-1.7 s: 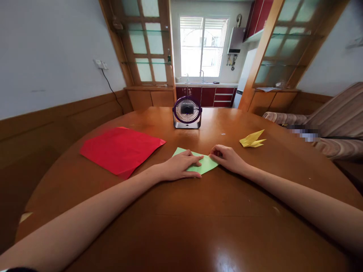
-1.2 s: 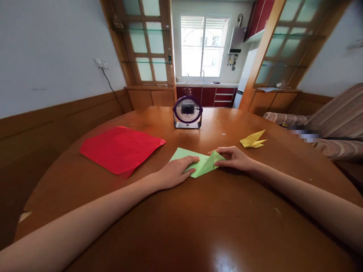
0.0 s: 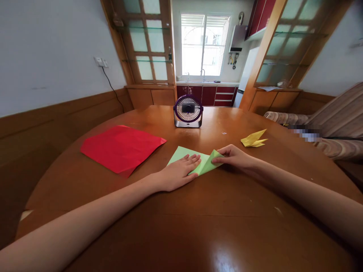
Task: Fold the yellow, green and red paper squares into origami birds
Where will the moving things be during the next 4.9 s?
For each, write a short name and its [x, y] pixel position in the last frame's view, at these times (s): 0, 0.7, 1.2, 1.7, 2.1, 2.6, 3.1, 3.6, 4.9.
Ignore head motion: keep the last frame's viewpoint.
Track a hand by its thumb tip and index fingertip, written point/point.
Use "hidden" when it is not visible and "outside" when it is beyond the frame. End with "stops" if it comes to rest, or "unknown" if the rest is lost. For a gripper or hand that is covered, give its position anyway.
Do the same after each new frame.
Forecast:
left hand: [199, 175]/[204, 161] [199, 172]/[203, 159] [199, 174]/[203, 159] [200, 175]/[202, 157] [200, 175]/[205, 166] [199, 174]/[206, 168] stops
right hand: [213, 162]/[211, 165] [207, 160]/[214, 163] [208, 160]/[205, 152] [208, 162]/[207, 159] [210, 160]/[207, 160] [210, 159]/[204, 157] stops

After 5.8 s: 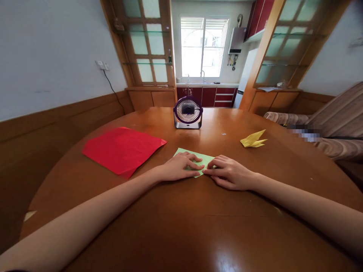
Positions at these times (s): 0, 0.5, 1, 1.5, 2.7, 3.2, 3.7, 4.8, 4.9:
right hand: [214, 178]/[202, 174] [214, 182]/[201, 176] [214, 180]/[201, 177] [214, 181]/[202, 177] [229, 165]/[228, 168] [233, 158]/[236, 165] [223, 175]/[212, 172] [230, 168]/[221, 168] [230, 169]/[221, 168]

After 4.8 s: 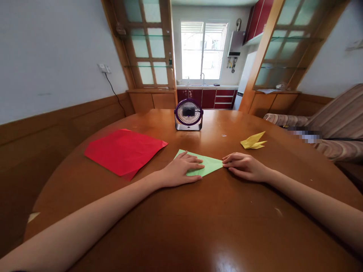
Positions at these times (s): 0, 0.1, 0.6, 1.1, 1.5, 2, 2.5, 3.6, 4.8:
green origami paper: [204, 164] [204, 164] [198, 159] [196, 170] [197, 173] [197, 171] [200, 172] [202, 171] [205, 170]
left hand: [201, 179]/[205, 169] [200, 178]/[204, 172] [190, 167]/[194, 168] [186, 161]/[187, 168] [197, 172]/[192, 167] [200, 183]/[193, 158] [194, 180]/[197, 171] [196, 170]/[196, 169] [196, 176]/[207, 171]
right hand: [231, 170]/[222, 169] [231, 171]/[222, 169] [225, 184]/[214, 181] [220, 166]/[211, 164] [202, 168]/[197, 159] [202, 172]/[199, 154] [206, 174]/[201, 154] [205, 163]/[205, 158] [207, 162]/[213, 159]

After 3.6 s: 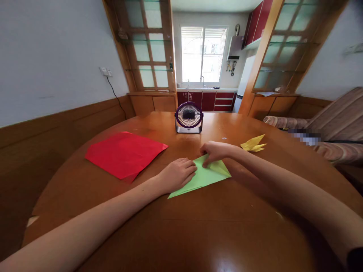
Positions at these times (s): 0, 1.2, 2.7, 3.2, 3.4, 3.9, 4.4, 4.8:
green origami paper: [202, 174] [205, 173] [197, 180] [199, 179] stops
left hand: [196, 174]/[196, 172] [197, 180]/[208, 175] [195, 176]/[200, 169] [195, 188]/[203, 184] stops
right hand: [206, 166]/[205, 161] [207, 165]/[213, 162] [213, 185]/[204, 181] [212, 185]/[202, 180] [212, 184]/[202, 181] [212, 181]/[202, 177] [209, 180]/[198, 170] [208, 181]/[195, 166]

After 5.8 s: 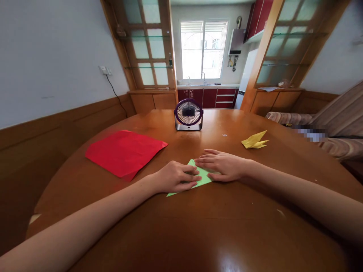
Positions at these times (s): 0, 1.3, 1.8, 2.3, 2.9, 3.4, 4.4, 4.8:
left hand: [195, 186]/[201, 181] [194, 184]/[201, 182] [198, 176]/[199, 176] [199, 177]/[203, 167] [197, 181]/[204, 169] [198, 183]/[206, 172] [197, 189]/[205, 167] [194, 191]/[206, 178]
right hand: [208, 178]/[193, 166] [242, 181]/[237, 186] [214, 170]/[206, 167] [212, 172]/[205, 168] [212, 172]/[204, 168] [219, 173]/[218, 176] stops

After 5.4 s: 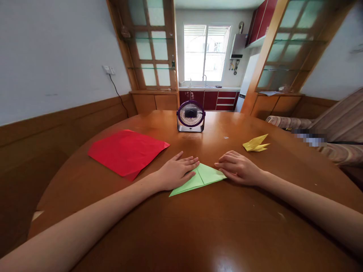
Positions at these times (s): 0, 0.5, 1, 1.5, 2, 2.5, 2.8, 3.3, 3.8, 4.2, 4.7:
left hand: [196, 173]/[202, 164] [195, 170]/[200, 159] [193, 169]/[199, 160] [193, 167]/[199, 161] [194, 167]/[198, 156] [193, 159]/[194, 152] [192, 160]/[197, 157] [199, 172]/[202, 168] [201, 179]/[199, 162] [203, 189]/[199, 160] [206, 193]/[198, 159]
right hand: [222, 171]/[214, 169] [206, 175]/[196, 174] [211, 185]/[202, 188] [213, 172]/[205, 178] [208, 179]/[202, 178] [212, 155]/[211, 158] [208, 153]/[207, 155] [204, 166]/[198, 156] [202, 176]/[200, 159] [203, 184]/[201, 158] [203, 184]/[201, 158]

